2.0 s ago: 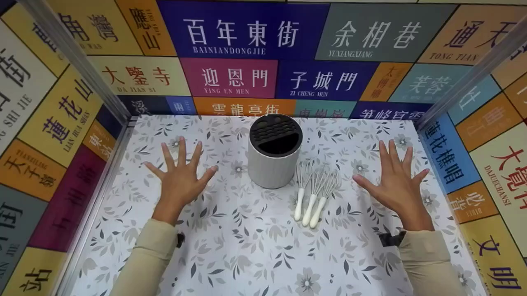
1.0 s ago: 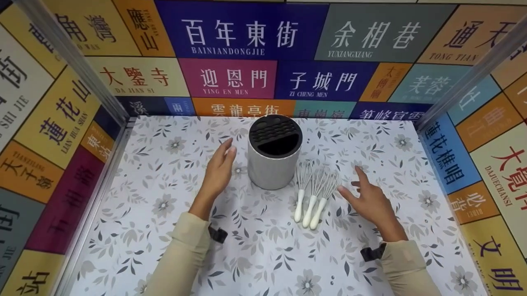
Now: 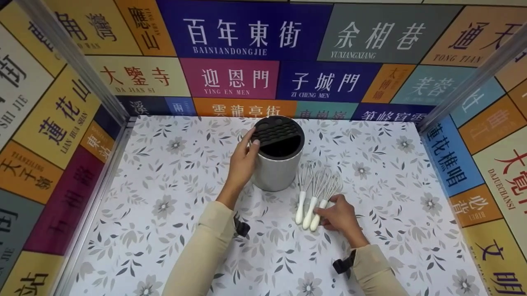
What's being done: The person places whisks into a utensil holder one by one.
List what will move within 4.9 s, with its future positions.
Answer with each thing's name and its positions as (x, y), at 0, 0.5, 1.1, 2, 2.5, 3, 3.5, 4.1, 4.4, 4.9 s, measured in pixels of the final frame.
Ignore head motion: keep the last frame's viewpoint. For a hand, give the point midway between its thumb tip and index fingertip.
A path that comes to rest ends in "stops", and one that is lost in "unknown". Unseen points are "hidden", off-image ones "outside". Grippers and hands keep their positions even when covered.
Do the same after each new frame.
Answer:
white-handled whisk: (325, 200) (334, 196) (330, 173) (308, 133) (292, 119) (274, 128) (261, 141) (264, 143) stops
right hand: (328, 199) (336, 196) (331, 172) (308, 135) (294, 119) (278, 126) (271, 131) (271, 131) (271, 134) (275, 135)

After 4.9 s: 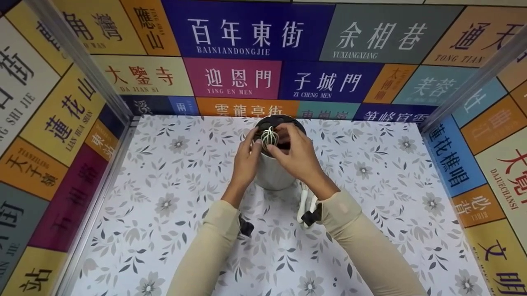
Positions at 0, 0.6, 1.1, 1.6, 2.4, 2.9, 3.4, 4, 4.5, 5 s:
white-handled whisk: (315, 197) (315, 197) (315, 197) (315, 197) (317, 195) (320, 195) (319, 193) (320, 189) (321, 179) (320, 163)
right hand: (277, 133) (308, 131) (328, 149) (323, 177) (320, 196) (322, 196) (322, 195) (323, 191) (324, 178) (323, 164)

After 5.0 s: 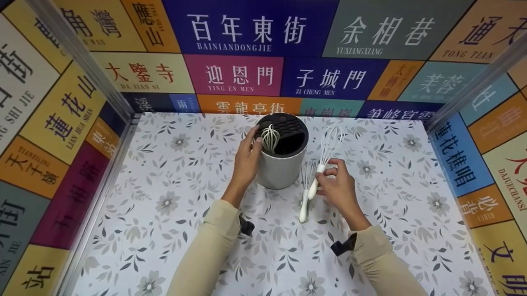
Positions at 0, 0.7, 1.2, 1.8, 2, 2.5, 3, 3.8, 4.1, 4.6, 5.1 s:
white-handled whisk: (322, 164) (321, 139) (311, 117) (303, 118) (304, 119) (301, 126) (294, 134) (297, 138) stops
right hand: (326, 163) (324, 139) (314, 117) (309, 117) (311, 117) (312, 115) (308, 115) (311, 119) (324, 121) (332, 138) (324, 160)

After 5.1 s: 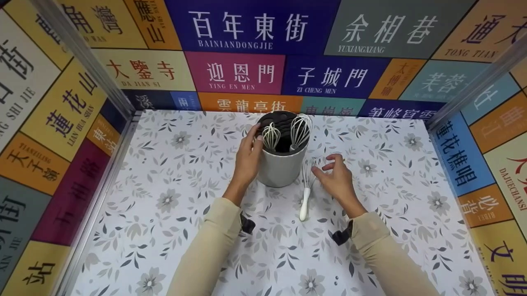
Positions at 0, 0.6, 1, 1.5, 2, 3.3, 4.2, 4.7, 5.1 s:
white-handled whisk: (307, 188) (307, 188) (307, 188) (310, 189) (313, 180) (313, 153) (320, 124) stops
right hand: (325, 158) (315, 176) (312, 187) (312, 190) (315, 181) (314, 153) (321, 123) (320, 118) (318, 119)

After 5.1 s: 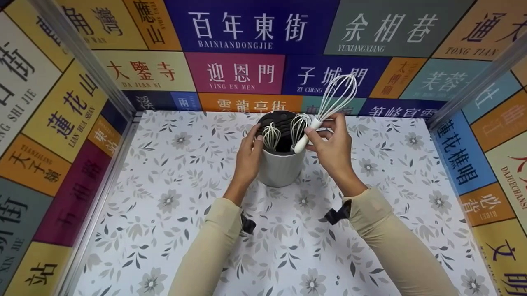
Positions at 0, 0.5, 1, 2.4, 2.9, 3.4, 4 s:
white-handled whisk: (318, 121) (317, 122) (317, 122) (305, 133) (307, 135) (303, 132) (297, 134)
right hand: (318, 119) (317, 120) (317, 122) (307, 130) (314, 121) (314, 114) (308, 120)

